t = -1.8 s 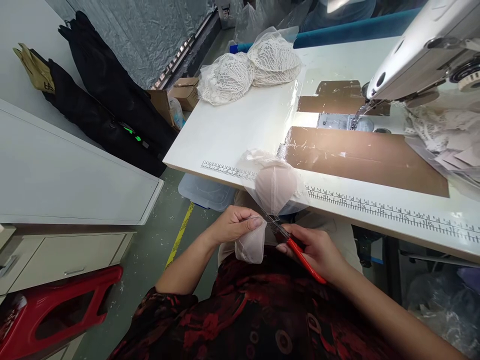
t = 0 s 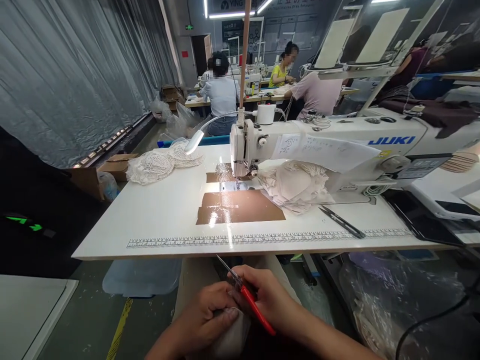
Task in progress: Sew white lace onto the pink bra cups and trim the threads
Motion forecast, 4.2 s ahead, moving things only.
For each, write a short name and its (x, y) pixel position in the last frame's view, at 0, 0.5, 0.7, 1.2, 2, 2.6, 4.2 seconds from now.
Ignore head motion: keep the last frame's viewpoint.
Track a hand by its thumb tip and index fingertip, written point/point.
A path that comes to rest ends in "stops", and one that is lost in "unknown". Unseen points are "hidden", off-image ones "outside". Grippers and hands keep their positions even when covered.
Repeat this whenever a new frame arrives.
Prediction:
red-handled scissors: (247, 294) (252, 289) (251, 298) (252, 308) (248, 306) (284, 289) hidden
pink bra cup with white lace: (234, 334) (227, 323) (215, 321) (215, 317) (217, 322) (213, 318) (169, 216)
black thread snips: (343, 221) (343, 221) (343, 221) (343, 221) (343, 221) (343, 221) (273, 216)
left hand: (238, 312)/(244, 323) (230, 308)/(236, 317) (219, 300)/(228, 302) (217, 298)/(226, 298) (222, 307)/(232, 303) (222, 292)/(232, 295) (194, 209)/(198, 206)
right hand: (236, 298)/(243, 297) (244, 289)/(235, 277) (253, 309)/(240, 279) (251, 323)/(239, 306) (246, 322)/(248, 317) (281, 303)/(265, 283) (268, 228)/(261, 215)

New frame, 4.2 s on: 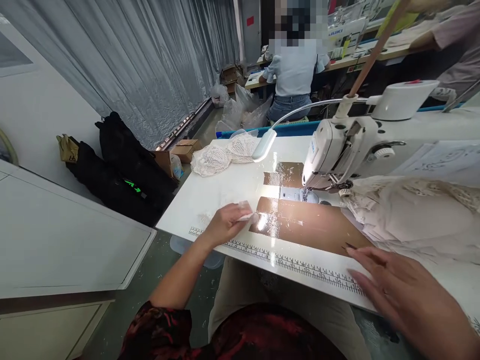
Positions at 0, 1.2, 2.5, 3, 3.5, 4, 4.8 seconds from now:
pink bra cup with white lace: (223, 216) (212, 201) stops
pink bra cup with white lace: (241, 212) (268, 258) (283, 270) (291, 292) (287, 257) (289, 234) (280, 255)
black thread snips: (364, 257) (379, 269) stops
left hand: (250, 220)/(255, 216) (232, 235)/(240, 222) (256, 269)/(262, 278) (274, 292)/(289, 269) (286, 262)/(285, 261) (293, 250)/(299, 231) (282, 260)/(284, 248)
right hand: (352, 273)/(341, 250) (279, 293)/(278, 299) (316, 266)/(321, 270) (293, 298)/(295, 286) (307, 246)/(302, 264) (295, 239)/(306, 255) (287, 246)/(290, 258)

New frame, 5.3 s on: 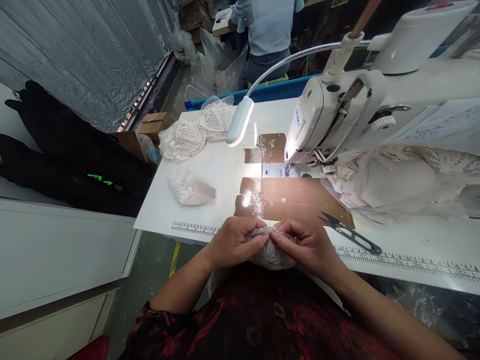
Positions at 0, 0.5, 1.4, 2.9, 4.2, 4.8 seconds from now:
pink bra cup with white lace: (193, 190) (193, 190) (193, 190) (193, 190) (191, 194) (215, 228)
pink bra cup with white lace: (271, 249) (279, 249) (262, 184) (266, 174) (250, 190) (250, 192)
left hand: (268, 237)/(270, 237) (277, 236)/(279, 234) (284, 189)/(280, 194) (281, 178)/(288, 169) (194, 207)/(199, 205) (252, 200)/(257, 193)
right hand: (272, 232)/(278, 243) (279, 227)/(283, 236) (307, 189)/(297, 190) (301, 189)/(287, 186) (285, 214)/(276, 204) unknown

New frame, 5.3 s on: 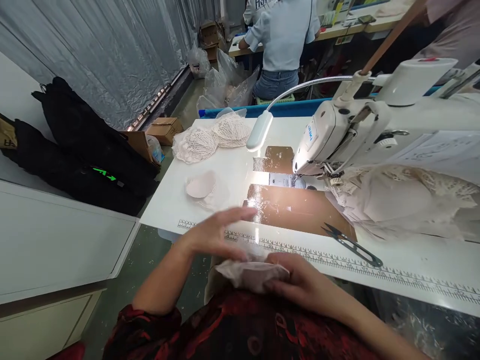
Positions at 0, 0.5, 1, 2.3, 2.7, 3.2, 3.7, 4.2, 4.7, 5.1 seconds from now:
pink bra cup with white lace: (251, 274) (269, 250) (272, 245) (286, 234) (267, 250) (270, 251) (272, 249) (277, 245) (277, 242) (231, 175)
left hand: (248, 257)/(257, 213) (252, 257)/(280, 228) (253, 240)/(260, 226) (186, 197)/(196, 205) (233, 246)/(228, 228) (271, 255)/(266, 243) (270, 240)/(272, 241) (276, 228)/(277, 231) (277, 206)/(273, 211) (242, 167)/(237, 177)
right hand: (271, 281)/(270, 280) (274, 248)/(271, 247) (282, 229)/(293, 227) (294, 224)/(295, 227) (263, 249)/(263, 253) (270, 237)/(274, 244) (277, 232)/(283, 242) (277, 222)/(279, 222) (286, 209)/(283, 214) (324, 211)/(315, 208)

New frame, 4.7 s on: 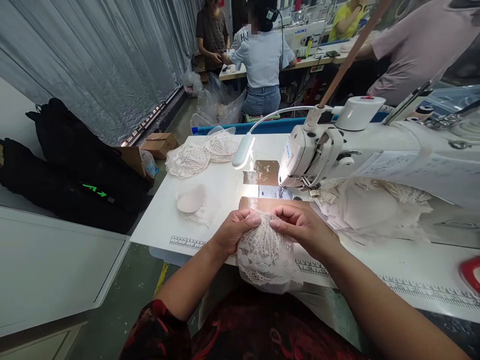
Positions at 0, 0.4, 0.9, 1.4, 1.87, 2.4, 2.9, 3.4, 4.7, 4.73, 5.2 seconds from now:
pink bra cup with white lace: (266, 255) (223, 189) (266, 200) (263, 201) (262, 195) (261, 193) (269, 221) (274, 228) (266, 218) stops
left hand: (263, 219)/(260, 223) (231, 183)/(226, 193) (289, 218)/(280, 220) (283, 210)/(284, 204) (280, 203)/(282, 197) (275, 198)/(279, 190) (266, 233)/(280, 238) (278, 218)/(283, 211) (273, 216)/(279, 210) (275, 218)/(277, 212) (272, 213)/(269, 217)
right hand: (271, 222)/(270, 227) (306, 222)/(299, 219) (297, 214)/(286, 216) (297, 213)/(284, 209) (297, 212)/(282, 205) (295, 211)/(283, 208) (296, 210)/(284, 206) (296, 213)/(281, 206) (292, 213)/(280, 208) (292, 213)/(280, 208) (292, 219)/(280, 215)

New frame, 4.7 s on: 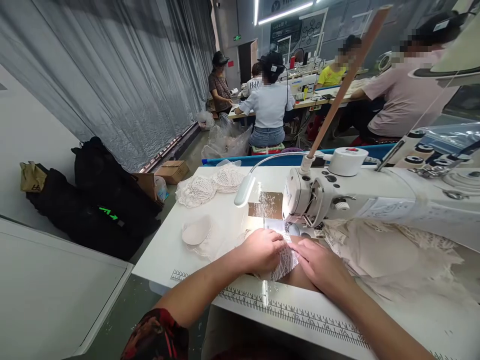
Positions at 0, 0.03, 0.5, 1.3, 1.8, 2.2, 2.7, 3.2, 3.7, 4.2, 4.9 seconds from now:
pink bra cup with white lace: (271, 256) (271, 256) (267, 255) (269, 250) (269, 250) (269, 249) (267, 251) (266, 252) (266, 243) (262, 230) (261, 223)
left hand: (279, 255)/(285, 248) (281, 257)/(284, 250) (278, 252)/(275, 255) (279, 262)/(289, 260) (281, 262)/(293, 261) (280, 263)/(294, 260) (278, 260)/(291, 248) (274, 257)/(288, 246) (274, 248)/(288, 237) (276, 242)/(288, 241) (277, 232)/(285, 227)
right hand: (300, 252)/(287, 246) (300, 252)/(287, 246) (300, 260)/(287, 254) (303, 273)/(291, 272) (304, 275)/(292, 272) (308, 266)/(296, 261) (308, 265)/(299, 264) (305, 264)/(300, 267) (301, 255)/(300, 260) (300, 253)/(288, 244) (301, 248)/(288, 241)

